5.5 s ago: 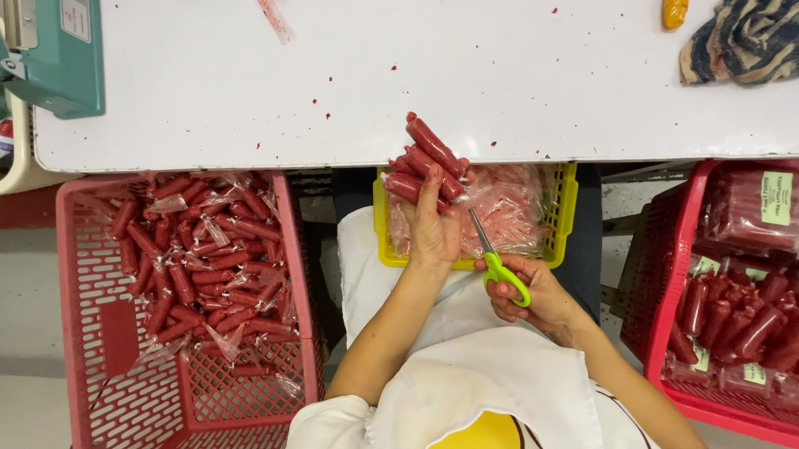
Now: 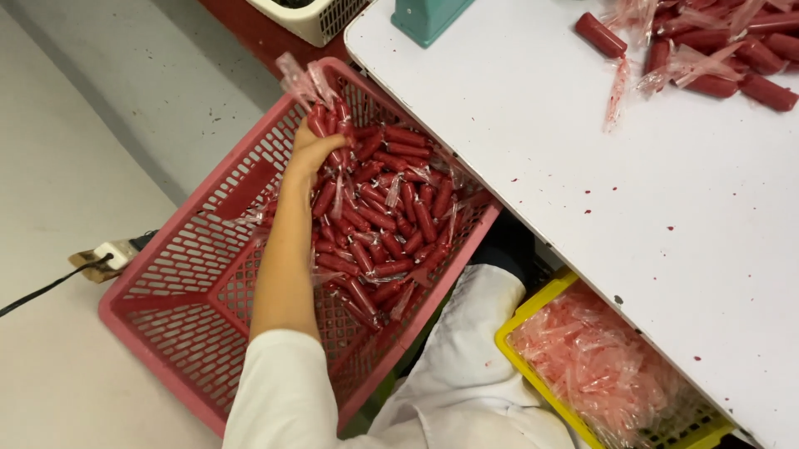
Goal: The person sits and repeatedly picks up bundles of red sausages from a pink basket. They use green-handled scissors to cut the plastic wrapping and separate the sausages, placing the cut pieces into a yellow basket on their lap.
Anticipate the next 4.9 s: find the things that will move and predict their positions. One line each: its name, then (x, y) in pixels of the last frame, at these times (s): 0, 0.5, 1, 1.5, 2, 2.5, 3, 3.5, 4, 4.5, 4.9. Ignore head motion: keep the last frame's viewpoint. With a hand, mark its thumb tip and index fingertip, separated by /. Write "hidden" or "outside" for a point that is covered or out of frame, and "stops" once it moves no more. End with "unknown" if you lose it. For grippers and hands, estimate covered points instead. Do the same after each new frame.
green-handled scissors: hidden (584, 380) (645, 432) (607, 418) outside (580, 443) outside outside outside outside outside
bundle of red sausages: (331, 125) (494, 294) (612, 403) (576, 382) (563, 382) (561, 389) (572, 398) (576, 400) (561, 394) (557, 399) (566, 406)
left hand: (355, 141)/(334, 121) (514, 329)/(512, 276) (608, 448)/(626, 371) (586, 398)/(600, 381) (554, 383)/(592, 394) (550, 396)/(580, 402) (565, 398)/(587, 416) (574, 403)/(590, 418) (559, 393)/(580, 410) (554, 399)/(574, 410) (564, 413)/(585, 419)

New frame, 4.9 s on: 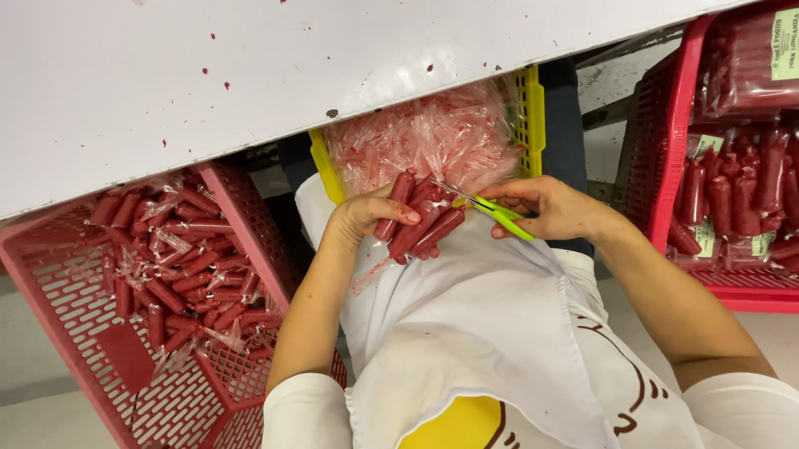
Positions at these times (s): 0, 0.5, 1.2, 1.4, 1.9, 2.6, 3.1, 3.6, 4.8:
green-handled scissors: (491, 210) (492, 202) (506, 207) (491, 208) (528, 207) (479, 214) (497, 199) (474, 208) outside
bundle of red sausages: (418, 217) (418, 219) (425, 235) (429, 236) (393, 219) (391, 206) (388, 197) (385, 145) outside
left hand: (414, 228)/(448, 200) (420, 236)/(451, 197) (414, 259)/(452, 226) (429, 271)/(466, 233) (369, 211)/(454, 200) (356, 202)/(425, 163) (356, 189)/(409, 137) (375, 127)/(380, 110) (686, 250)/(703, 196)
right hand: (497, 235)/(475, 198) (498, 225)/(478, 188) (511, 227)/(485, 192) (497, 228)/(472, 196) (531, 232)/(514, 192) (482, 231)/(470, 208) (499, 220)/(489, 188) (461, 223)/(463, 194) outside

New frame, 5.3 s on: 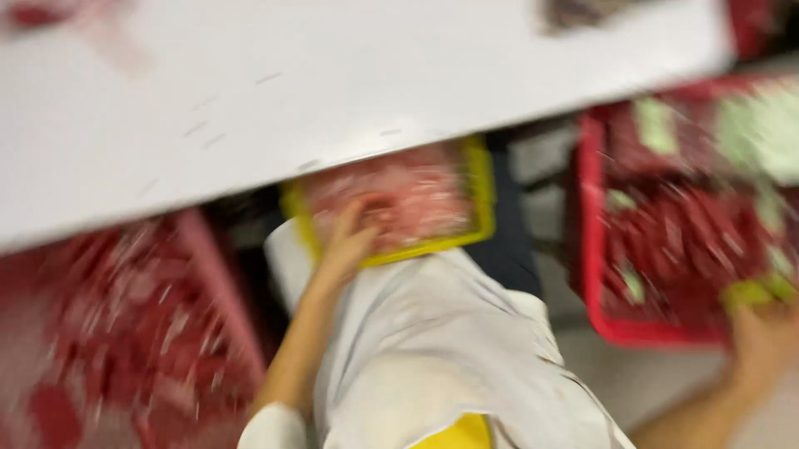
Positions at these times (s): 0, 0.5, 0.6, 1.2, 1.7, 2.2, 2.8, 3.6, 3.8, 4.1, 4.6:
green-handled scissors: (753, 293) (497, 112) (413, 93) (361, 98) (350, 99) (341, 96) (337, 93) (342, 198) (371, 257) (449, 256) (467, 262)
bundle of red sausages: hidden hidden hidden hidden (116, 393) (122, 388) (116, 346) (137, 337) (252, 262) (376, 244) (394, 254)
left hand: (383, 230)/(386, 201) (204, 326)/(202, 309) (183, 362)/(176, 348) (96, 396)/(76, 388) (160, 366)/(121, 388) (147, 381)/(113, 418) (153, 333)/(125, 349) (144, 335)/(173, 296) (293, 277)/(267, 231) (383, 279)/(390, 220) (405, 283)/(414, 230)
right hand: (785, 284)/(788, 296) (447, 106)/(445, 81) (407, 118)/(399, 87) (342, 98)/(343, 82) (334, 108)/(335, 89) (329, 111)/(335, 95) (329, 113)/(328, 99) (349, 218)/(324, 190) (379, 278)/(358, 243) (447, 279)/(440, 239) (470, 281)/(459, 247)

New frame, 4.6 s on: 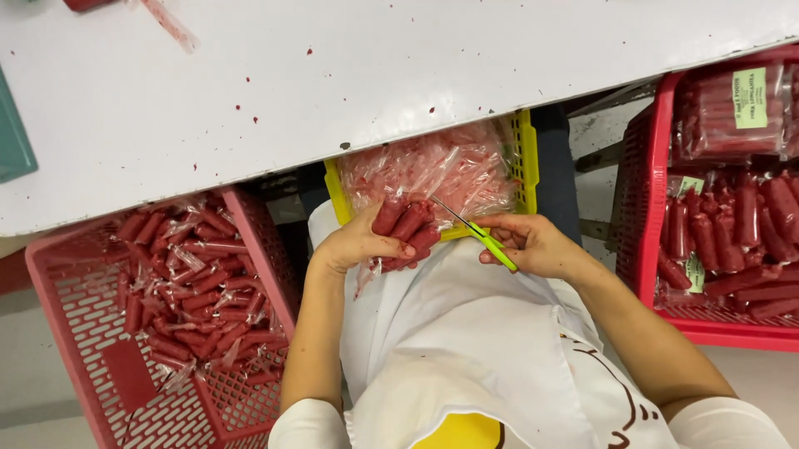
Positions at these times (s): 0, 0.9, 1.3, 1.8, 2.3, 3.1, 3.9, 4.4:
green-handled scissors: (483, 238) (473, 246) (495, 225) (447, 226) (448, 220) (455, 219) stops
bundle of red sausages: (406, 231) (414, 245) (382, 187) (372, 152) (377, 157) (375, 159) (381, 161) (378, 165)
left hand: (417, 261)/(427, 206) (417, 280)/(438, 242) (406, 202)/(391, 171) (346, 149)/(373, 122) (378, 143)/(367, 127) (390, 150)/(360, 136) (391, 148)/(364, 136) (392, 149)/(367, 140)
right hand: (486, 258)/(475, 222) (474, 268)/(459, 232) (497, 249)/(494, 210) (447, 252)/(441, 209) (448, 245)/(438, 215) (455, 246)/(450, 210) (458, 242)/(453, 215) (460, 240)/(450, 217)

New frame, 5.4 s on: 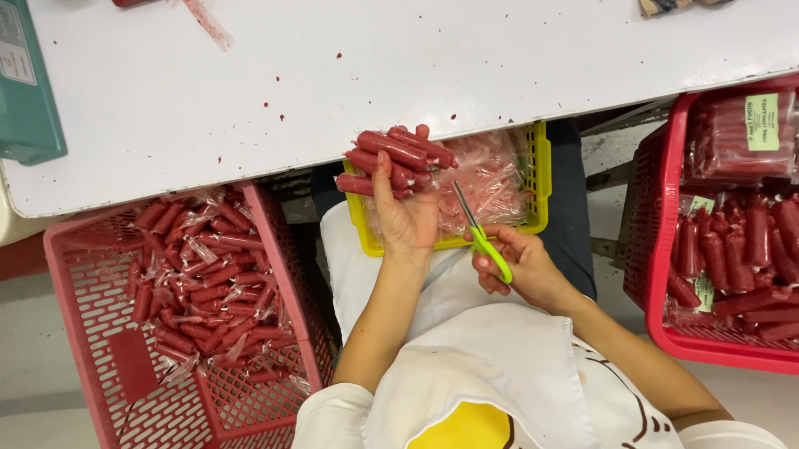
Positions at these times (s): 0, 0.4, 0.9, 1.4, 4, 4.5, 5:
green-handled scissors: (481, 238) (481, 220) (485, 224) (610, 213) hidden hidden hidden
bundle of red sausages: (395, 162) (404, 167) (404, 169) (560, 189) hidden hidden hidden
bundle of red sausages: hidden hidden hidden hidden hidden (221, 301) (230, 275)
left hand: (386, 152)/(382, 139) (389, 156)/(396, 139) (389, 159)/(396, 140) (579, 186)/(561, 163) (231, 314)/(221, 288) (243, 316)/(228, 298) (250, 295)/(233, 273)
right hand: (478, 261)/(472, 236) (480, 240)/(468, 220) (483, 247)/(474, 225) (586, 223)/(610, 180) unknown

